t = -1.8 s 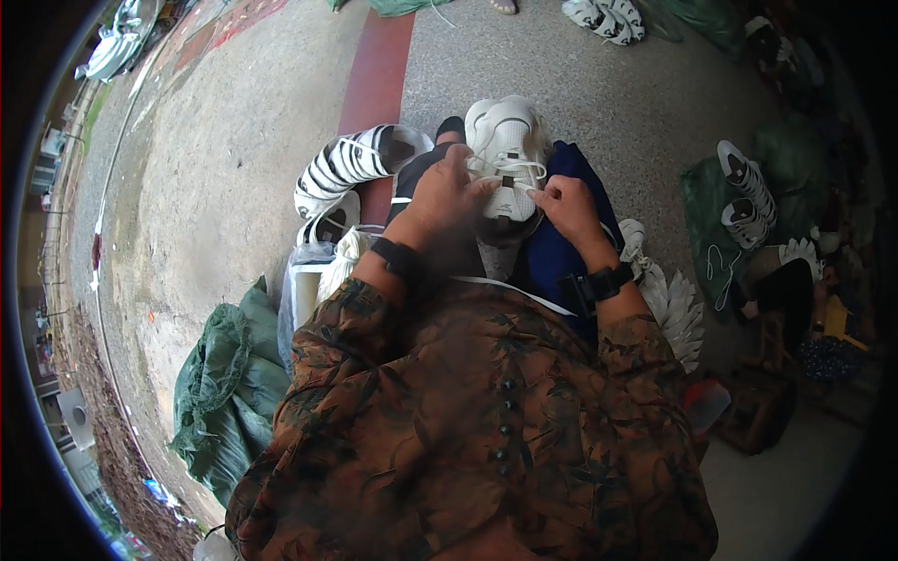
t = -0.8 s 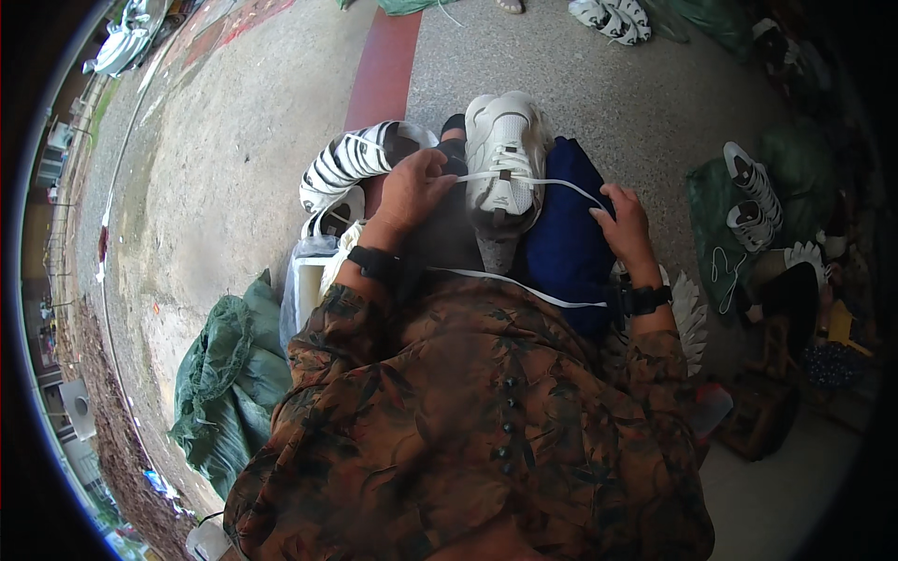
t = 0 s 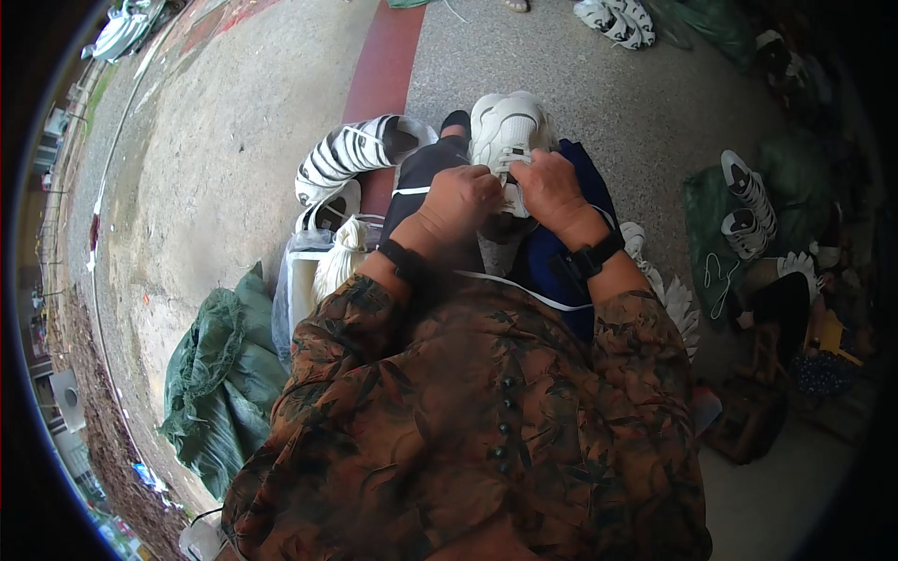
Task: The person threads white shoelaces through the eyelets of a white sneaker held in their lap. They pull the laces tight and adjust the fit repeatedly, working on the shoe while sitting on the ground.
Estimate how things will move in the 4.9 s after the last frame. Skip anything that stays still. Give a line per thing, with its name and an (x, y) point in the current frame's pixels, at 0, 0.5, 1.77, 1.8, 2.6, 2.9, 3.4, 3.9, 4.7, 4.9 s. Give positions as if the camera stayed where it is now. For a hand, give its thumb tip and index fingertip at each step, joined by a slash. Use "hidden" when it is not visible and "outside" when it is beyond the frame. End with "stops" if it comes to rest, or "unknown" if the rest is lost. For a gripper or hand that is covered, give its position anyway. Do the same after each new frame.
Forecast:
left hand: (497, 198)/(491, 194) (481, 186)/(482, 185) (490, 184)/(500, 175) (491, 184)/(501, 175) (495, 190)/(505, 167) (493, 183)/(505, 164) (495, 190)/(509, 166) (493, 180)/(507, 165) (504, 180)/(504, 173) (486, 178)/(486, 168)
right hand: (524, 174)/(523, 174) (531, 176)/(533, 171) (541, 181)/(551, 172) (541, 181)/(551, 171) (531, 177)/(536, 173) (533, 179)/(534, 174) (530, 180)/(533, 175) (531, 178)/(534, 180) (545, 179)/(534, 174) (554, 190)/(538, 179)

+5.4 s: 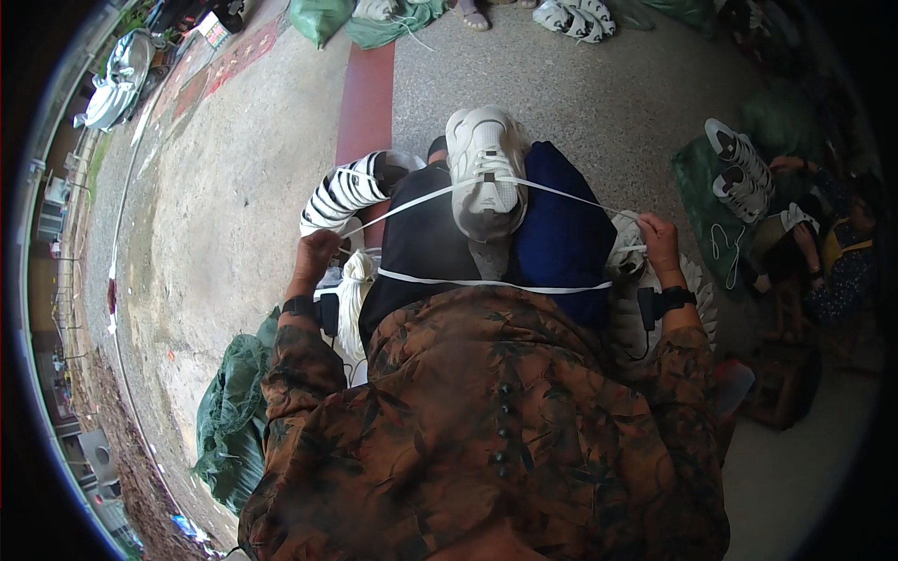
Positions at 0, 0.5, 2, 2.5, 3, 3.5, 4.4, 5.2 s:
white shoelace: (490, 175) (487, 173) (483, 176) (478, 175) (476, 173) (479, 176) (475, 195) (443, 184)
left hand: (339, 241)/(340, 240) (331, 277)/(329, 280) (461, 211)/(457, 213) (469, 192)/(466, 197) (468, 194)/(466, 200) (470, 206)/(464, 203) (444, 225)/(437, 205) (490, 195)/(487, 193)
right hand: (640, 221)/(639, 220) (664, 282)/(665, 282) (507, 191)/(507, 176) (513, 185)/(510, 168) (511, 179)/(504, 164) (520, 199)/(526, 191) (555, 224)/(552, 231) (508, 172)/(505, 169)

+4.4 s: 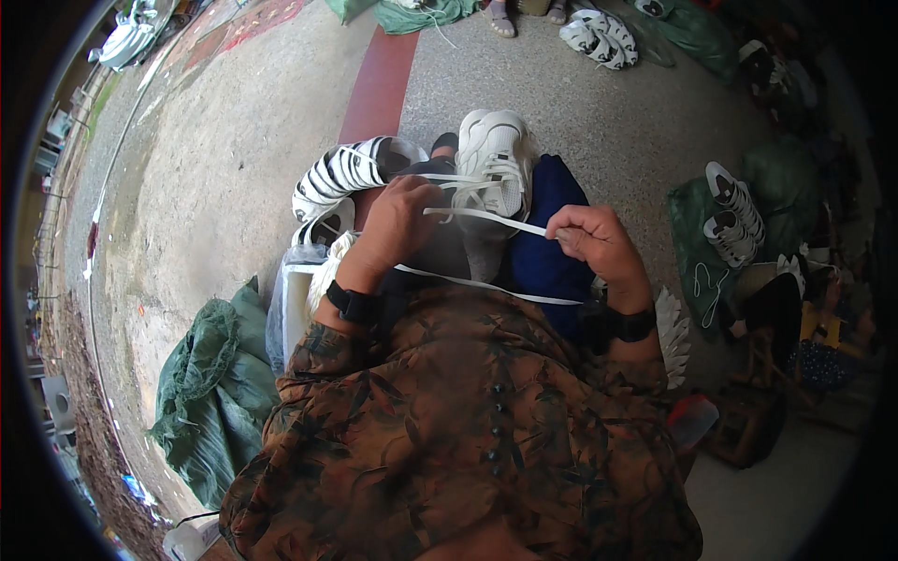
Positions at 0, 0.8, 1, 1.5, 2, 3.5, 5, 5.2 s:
white shoelace: (485, 194) (451, 178) (444, 179) (443, 180) (447, 182) (504, 176) (490, 183) (485, 182)
left hand: (448, 217)/(445, 197) (496, 197)/(494, 195) (495, 192)/(492, 187) (500, 185)/(490, 188) (502, 187)/(498, 189) (471, 185)/(471, 178) (314, 261)/(315, 261) (321, 267)/(318, 270)
right hand: (560, 234)/(555, 241) (516, 178)/(514, 174) (510, 178)/(510, 176) (514, 176)/(517, 175) (516, 171)/(515, 170) (542, 192)/(542, 174) (639, 313)/(636, 315) (623, 316)/(624, 318)

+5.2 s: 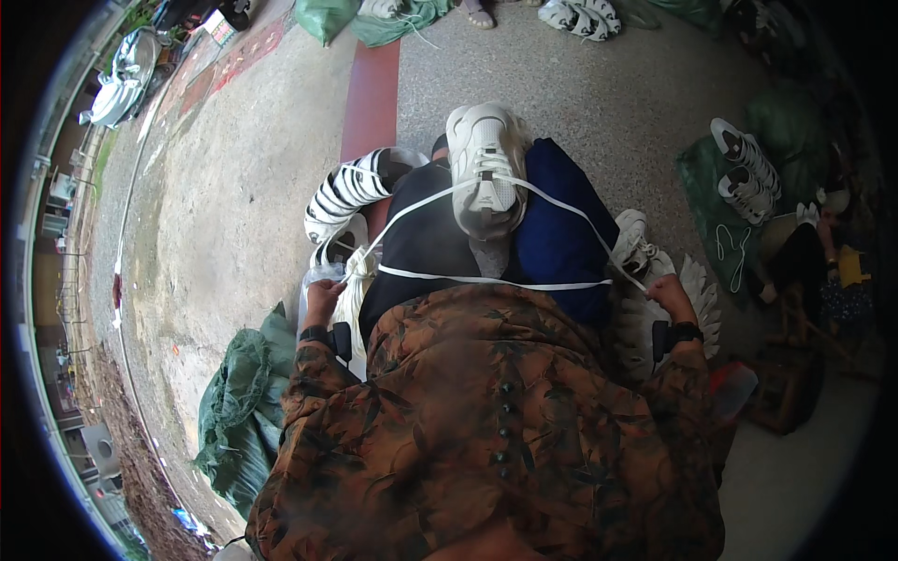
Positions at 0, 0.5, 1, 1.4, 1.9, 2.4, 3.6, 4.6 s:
white shoelace: (488, 175) (497, 165) (491, 165) (495, 163) (488, 158) (492, 159) (504, 161) (494, 169)
left hand: (343, 281)/(341, 284) (453, 186)/(450, 193) (460, 185)/(456, 192) (487, 187)/(488, 191) (509, 188)/(505, 190) (516, 197)/(510, 190) (472, 175)/(469, 174) (467, 185)/(464, 179)
right hand: (648, 292)/(650, 294) (526, 169)/(533, 175) (518, 173)/(526, 177) (518, 176)/(523, 178) (522, 183)/(519, 175) (521, 182)/(522, 181) (483, 202)/(479, 186) (501, 188)/(496, 193)

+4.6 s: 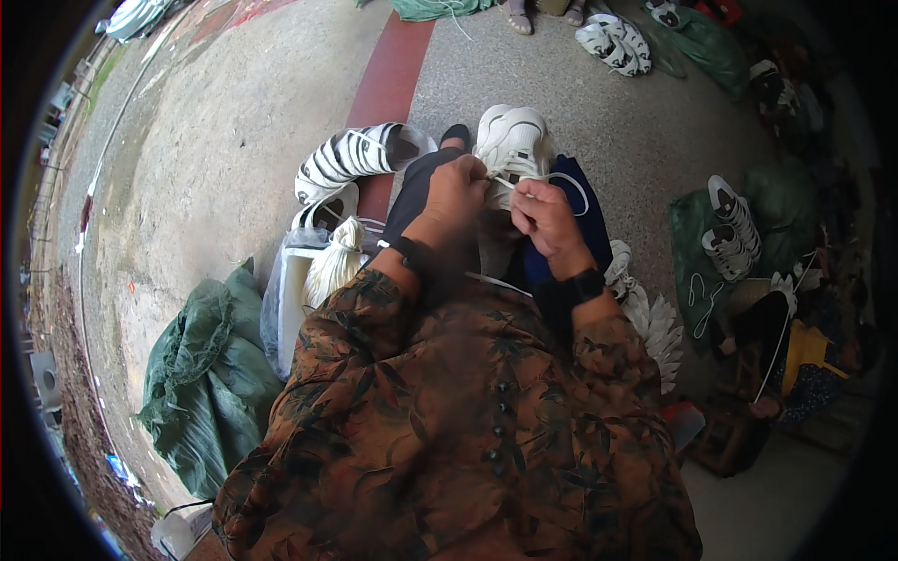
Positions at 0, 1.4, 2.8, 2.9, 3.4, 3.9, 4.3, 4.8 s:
left hand: (485, 182)/(483, 175) (344, 193)/(342, 192) (482, 184)/(480, 190) (484, 186)/(481, 192) (532, 203)/(525, 203) (470, 213)/(464, 214) (477, 173)/(477, 174) (474, 177)/(466, 168)
right hand: (522, 194)/(515, 198) (623, 258)/(624, 252) (539, 193)/(546, 202) (539, 193)/(547, 202) (538, 197)/(540, 202) (528, 197)/(535, 201) (493, 202)/(486, 193) (490, 203)/(484, 193)

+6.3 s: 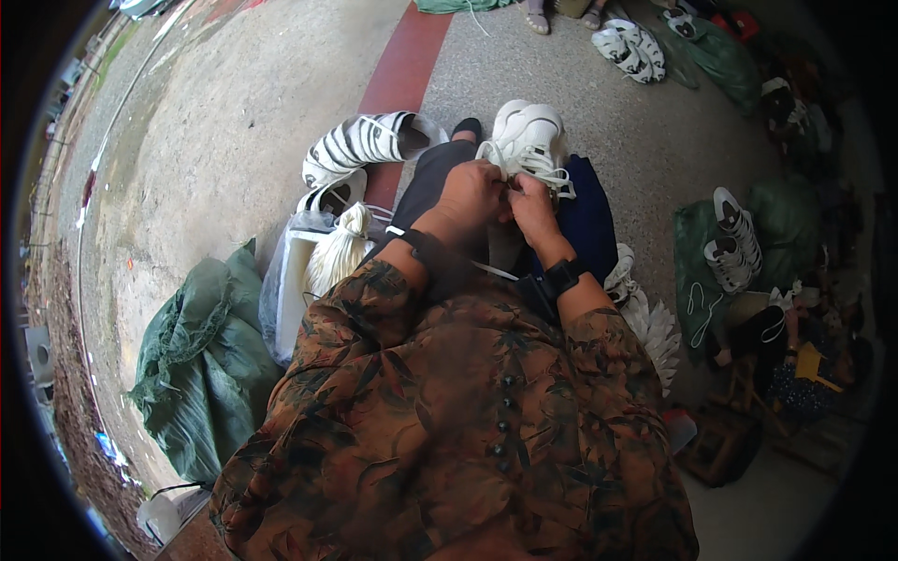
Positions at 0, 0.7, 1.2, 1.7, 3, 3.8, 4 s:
white sneaker: (532, 161) (525, 159) (530, 174) (533, 176) (545, 182) (617, 196) (626, 198)
white shoelace: (537, 167) (531, 173) (555, 184) (558, 194) (564, 175) (646, 179) (654, 183)
white sneaker without laces: (505, 123) (505, 123) (505, 123) (505, 123) (505, 123) (519, 165) (524, 165)
left hand: (506, 196)/(501, 191) (506, 188)/(500, 158) (454, 183)/(435, 147) (428, 177)/(407, 150) (458, 175)/(445, 144) (517, 228)/(516, 224) (519, 224)/(520, 223)
right hand: (506, 189)/(500, 189) (514, 244)/(519, 230) (537, 241)/(532, 231) (513, 238)/(513, 229) (547, 241)/(557, 233) (598, 228)/(606, 227) (604, 234)/(611, 231)

